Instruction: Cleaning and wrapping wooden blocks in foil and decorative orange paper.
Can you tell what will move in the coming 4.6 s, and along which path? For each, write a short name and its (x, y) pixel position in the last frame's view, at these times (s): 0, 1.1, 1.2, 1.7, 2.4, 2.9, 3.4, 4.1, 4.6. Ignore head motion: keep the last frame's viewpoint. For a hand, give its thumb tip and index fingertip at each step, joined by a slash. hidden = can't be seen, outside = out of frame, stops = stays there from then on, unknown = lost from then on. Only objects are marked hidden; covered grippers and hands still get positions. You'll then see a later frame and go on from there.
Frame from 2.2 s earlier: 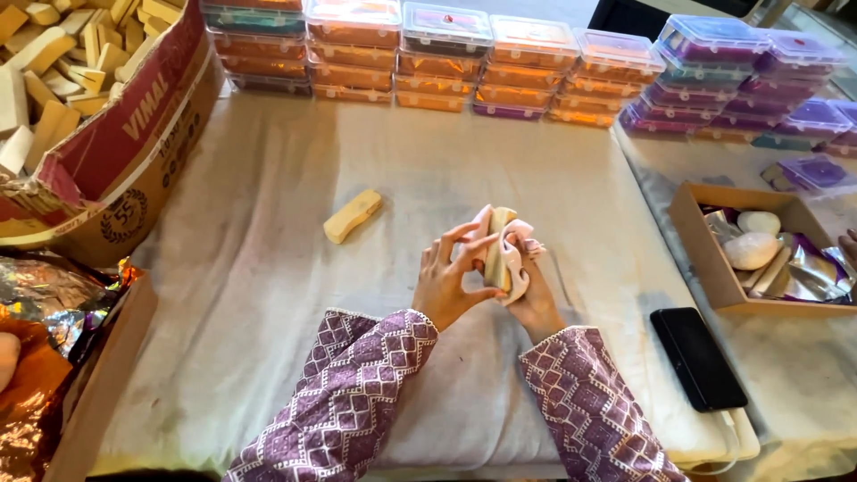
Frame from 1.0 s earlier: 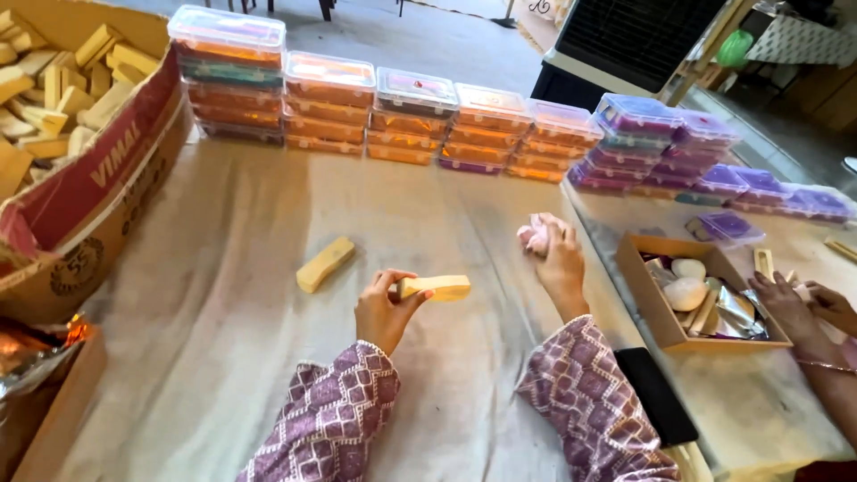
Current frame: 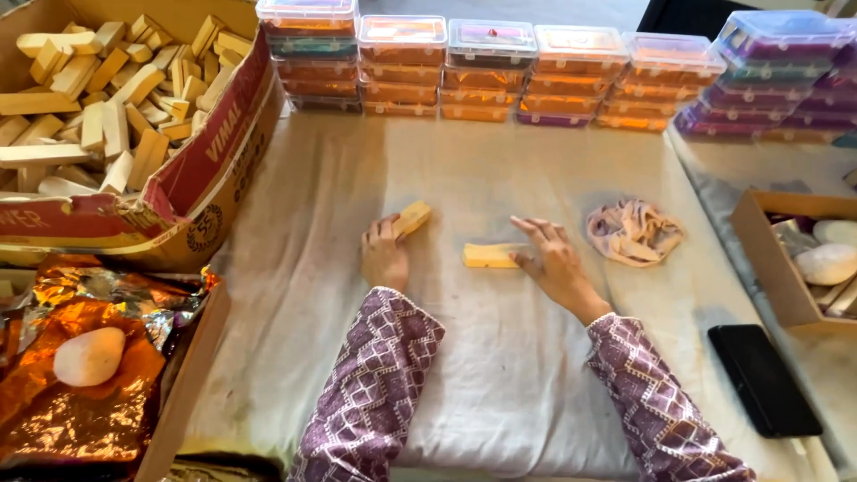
pale wooden block: (494, 254) (505, 267) (504, 265) (505, 268) (508, 268) stops
pale wooden block: (406, 222) (509, 253) (509, 252) (508, 255) (511, 258) (516, 258) (513, 259) (514, 255) (515, 252)
left hand: (404, 238)/(398, 217) (481, 267)/(479, 242) (478, 267)/(477, 241) (479, 268)/(476, 237) (486, 281)/(484, 249) (486, 283)/(484, 246) (487, 280)/(479, 236) (484, 277)/(474, 234) (483, 275)/(472, 231)
right hand: (511, 257)/(515, 219) (521, 274)/(523, 238) (521, 274)/(523, 237) (521, 273)/(526, 240) (518, 279)/(526, 253) (519, 281)/(530, 247) (521, 282)/(533, 238) (526, 279)/(537, 237) (530, 278)/(539, 239)

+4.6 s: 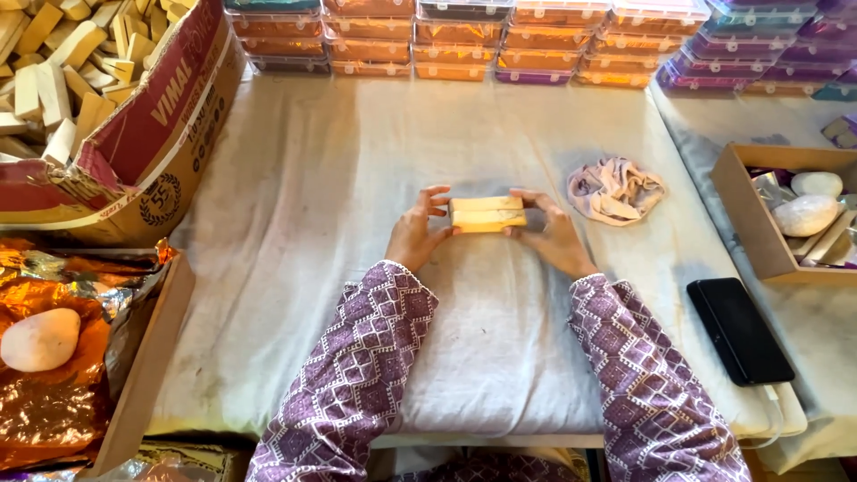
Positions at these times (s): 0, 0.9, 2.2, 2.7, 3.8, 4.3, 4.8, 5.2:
pale wooden block: (487, 204) (487, 205) (489, 210) (475, 217) (479, 200) (484, 189) (486, 193) (493, 194)
orange and silver foil sheet: (43, 386) (43, 386) (43, 386) (43, 386) (43, 386) (71, 369) (49, 368) (13, 358)
left hand: (459, 231)/(445, 187) (456, 232)/(444, 194) (321, 280)/(354, 235) outside (14, 337)/outside outside outside outside
right hand: (506, 232)/(513, 191) (505, 236)/(511, 197) (500, 243)/(509, 197) (502, 242)/(512, 198) (519, 217)/(525, 181) (520, 207)/(527, 175) (518, 210)/(530, 183) (522, 211)/(530, 188)

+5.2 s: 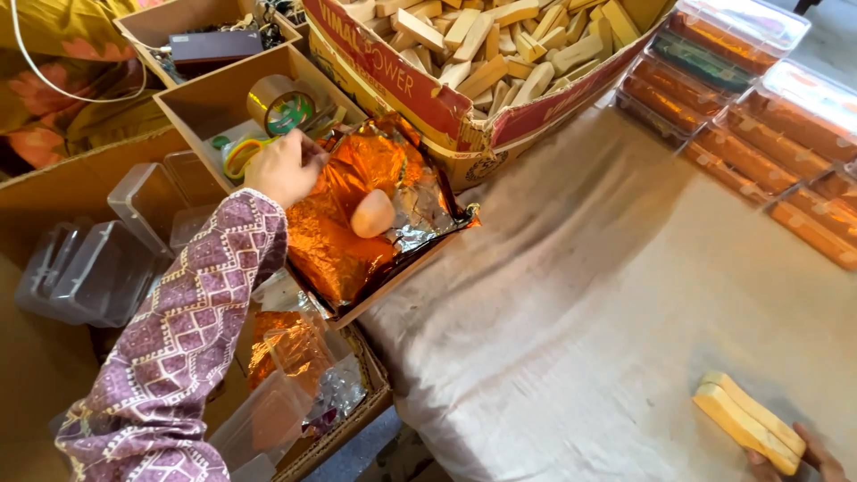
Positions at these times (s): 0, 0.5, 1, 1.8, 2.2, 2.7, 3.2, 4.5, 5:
orange and silver foil sheet: (340, 214) (328, 173) (558, 297) (572, 375) (629, 398) (619, 382) (650, 323) (620, 390) (727, 392)
smooth pale stone: (372, 214) (372, 214) (372, 214) hidden hidden hidden (369, 218) (345, 206) (345, 206)
left hand: (324, 159)/(313, 156) (283, 95)/(270, 98) (562, 329)/(572, 319) (494, 251)/(502, 234) (405, 229)/(402, 195) (410, 241)/(402, 219) (382, 210)/(369, 192) (554, 361)/(589, 312) outside/(800, 441)

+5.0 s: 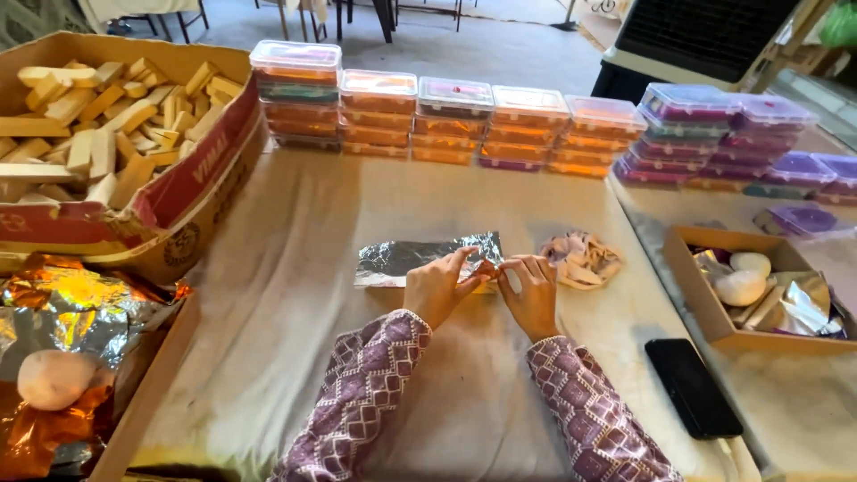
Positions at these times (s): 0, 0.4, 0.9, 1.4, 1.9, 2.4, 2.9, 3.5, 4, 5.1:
pale wooden block: (473, 277) (473, 277) (473, 277) (473, 277) (475, 279) (477, 281) (481, 289) (520, 246) (484, 282) (479, 293)
pale wooden block: hidden hidden hidden hidden hidden (483, 268) (492, 280) (532, 238) (489, 271) (480, 282)
orange and silver foil sheet: (422, 260) (425, 263) (429, 255) (447, 235) (448, 238) (430, 226) (434, 238) (472, 254) (471, 240) (467, 255)
left hand: (484, 282)/(473, 254) (460, 267)/(463, 248) (477, 291)/(480, 275) (457, 276)/(464, 271) (468, 287)/(470, 273) (447, 268)/(443, 263) (450, 275)/(452, 271) (469, 305)/(481, 303) (474, 296)/(464, 297) (459, 299)/(455, 251)
right hand: (502, 271)/(504, 265) (497, 274)/(498, 269) (498, 278)/(500, 275) (495, 278)/(489, 266) (482, 288)/(479, 277) (478, 292)/(500, 246) (479, 296)/(490, 263) (518, 260)/(544, 235) (489, 296)/(493, 262) (482, 307)/(484, 271)

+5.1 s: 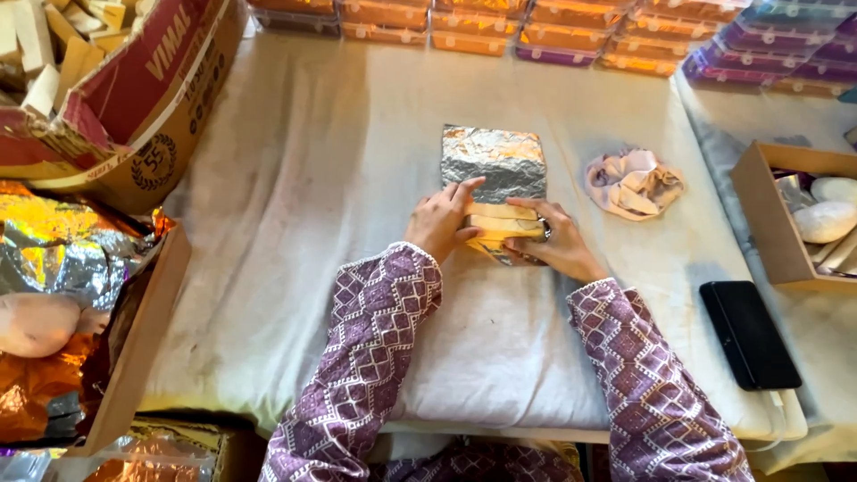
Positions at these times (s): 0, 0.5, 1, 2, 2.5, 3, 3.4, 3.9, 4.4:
orange and silver foil sheet: (494, 181) (494, 181) (494, 178) (497, 182) (490, 192) (489, 202) (487, 204) (492, 199) (493, 198)
left hand: (480, 232)/(479, 176) (476, 238)/(480, 180) (476, 244)/(486, 201) (476, 233)/(478, 214) (481, 224)/(476, 216) (477, 218)/(466, 219) (452, 257)/(461, 192) (459, 262)/(464, 177) (476, 216)/(472, 196)
right hand: (507, 244)/(511, 201) (507, 245)/(513, 198) (502, 252)/(511, 196) (518, 233)/(520, 210) (523, 218)/(523, 213) stops

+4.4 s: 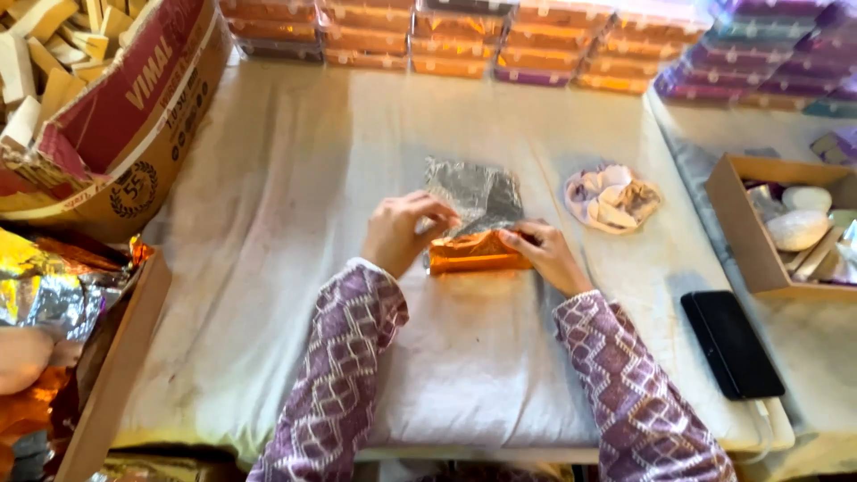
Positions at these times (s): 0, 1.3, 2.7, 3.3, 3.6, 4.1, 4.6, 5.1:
left hand: (459, 235)/(454, 216) (457, 261)/(465, 226) (440, 207)/(396, 189) (457, 225)/(426, 192) (463, 222)/(420, 188) (465, 230)/(432, 187) (464, 230)/(435, 191) (465, 232)/(438, 192)
right hand: (505, 236)/(506, 234) (486, 261)/(486, 212) (487, 262)/(500, 223) (489, 262)/(500, 223) (491, 264)/(501, 224) (497, 252)/(503, 218) (512, 232)/(537, 183) (509, 236)/(537, 181)

